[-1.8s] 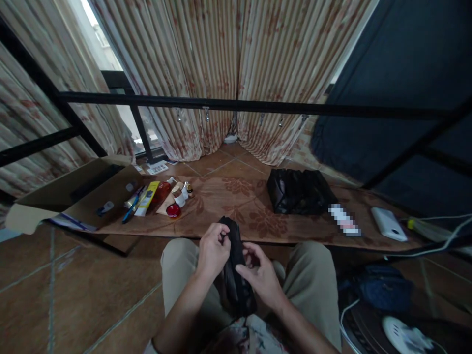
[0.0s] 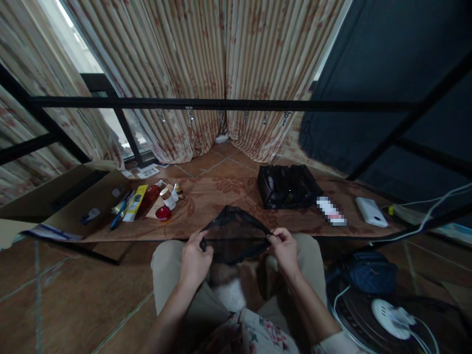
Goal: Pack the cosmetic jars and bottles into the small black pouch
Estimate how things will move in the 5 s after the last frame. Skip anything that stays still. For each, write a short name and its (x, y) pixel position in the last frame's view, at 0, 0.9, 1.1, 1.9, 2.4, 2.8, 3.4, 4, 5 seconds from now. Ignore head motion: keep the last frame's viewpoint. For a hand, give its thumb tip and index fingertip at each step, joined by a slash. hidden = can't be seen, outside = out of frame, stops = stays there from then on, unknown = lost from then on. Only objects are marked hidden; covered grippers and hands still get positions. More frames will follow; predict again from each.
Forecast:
small black mesh pouch: (235, 237) (233, 227) (234, 227) (232, 226) (231, 226) (231, 222) (233, 219) (233, 212) (236, 191)
left hand: (205, 246)/(209, 231) (222, 238)/(226, 226) (225, 238)/(227, 227) (217, 248)/(223, 231) (217, 241)/(220, 231) (230, 243)/(222, 229) (226, 239)/(221, 235) (226, 219)/(218, 215) (219, 193)/(216, 191)
right hand: (270, 235)/(275, 236) (245, 251)/(241, 239) (239, 255)/(244, 232) (254, 239)/(244, 236) (239, 258)/(243, 235) (247, 240)/(245, 229) (247, 232)/(248, 226) (244, 217)/(245, 215) (239, 201)/(241, 191)

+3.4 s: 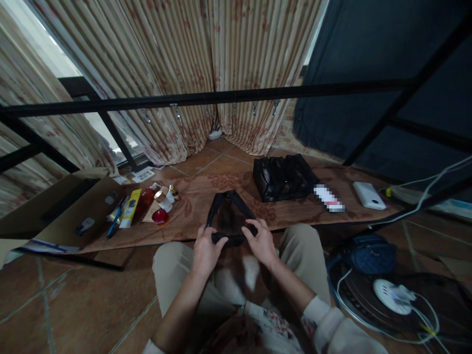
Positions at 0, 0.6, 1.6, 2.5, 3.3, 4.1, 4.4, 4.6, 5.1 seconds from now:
small black mesh pouch: (230, 216) (229, 209) (230, 188) (234, 191) (233, 193) (236, 196) (234, 191) (232, 190) (224, 192)
left hand: (224, 237)/(218, 233) (222, 217)/(214, 214) (214, 191)/(211, 189) (222, 198)/(225, 201) (222, 196)/(231, 199) (218, 192)/(221, 194) (232, 201)/(221, 186) (225, 203)/(220, 186) (206, 201)/(207, 188)
right hand: (245, 228)/(245, 222) (241, 213)/(242, 211) (234, 197)/(236, 187) (239, 197)/(234, 194) (226, 217)/(227, 206) (233, 210)/(231, 212) (234, 210)/(233, 215) (229, 212)/(228, 213) (230, 206)/(226, 204)

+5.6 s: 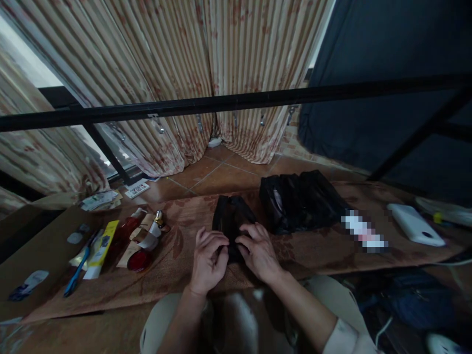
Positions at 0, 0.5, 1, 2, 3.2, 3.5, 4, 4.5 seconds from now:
left hand: (225, 249)/(232, 248) (230, 246)/(232, 241) (232, 245)/(231, 247) (232, 246)/(234, 244) (229, 244)/(230, 244) (231, 249)/(234, 247) (223, 244)/(225, 248) (212, 238)/(214, 237)
right hand: (241, 245)/(235, 243) (246, 241)/(238, 239) (235, 253)/(230, 245) (235, 247)/(235, 249) (244, 250)/(229, 247) (233, 264)/(218, 254) (226, 259)/(226, 241) (234, 256)/(229, 258)

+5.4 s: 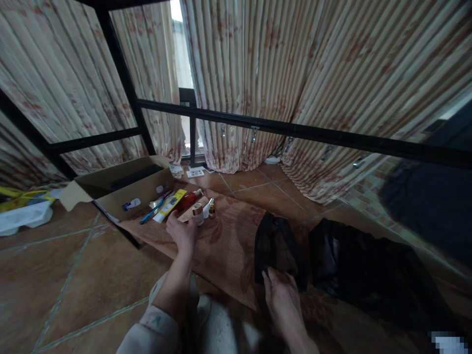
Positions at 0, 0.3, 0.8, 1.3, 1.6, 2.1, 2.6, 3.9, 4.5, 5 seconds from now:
red cosmetic jar with gold lid: hidden (187, 227) (191, 230) (240, 235) (243, 235) (240, 235) stops
left hand: (191, 218)/(179, 211) (190, 230)/(179, 222) (200, 237)/(189, 229) (232, 228)/(246, 231) (236, 226)/(248, 232) (232, 224)/(243, 233) (233, 224)/(242, 235) (237, 226)/(239, 231) (236, 225)/(241, 231) (234, 224)/(243, 232)

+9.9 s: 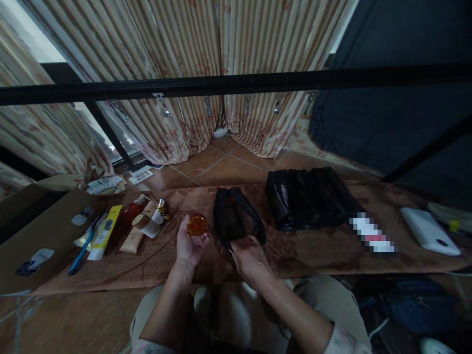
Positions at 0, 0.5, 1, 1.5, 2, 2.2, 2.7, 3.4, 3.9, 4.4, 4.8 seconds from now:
red cosmetic jar with gold lid: (196, 226) (198, 226) (196, 226) (200, 224) (203, 227) (208, 230) (199, 230) (198, 227) (193, 227) (189, 229) (188, 225)
left hand: (190, 218)/(201, 220) (192, 219)/(201, 219) (189, 218)/(202, 220) (192, 216)/(204, 221) (213, 226)/(211, 227) (212, 229)/(211, 228) (201, 228)/(199, 223) (204, 223)/(197, 218) (182, 221)/(192, 222) (177, 222)/(193, 223) (177, 220)/(189, 220)

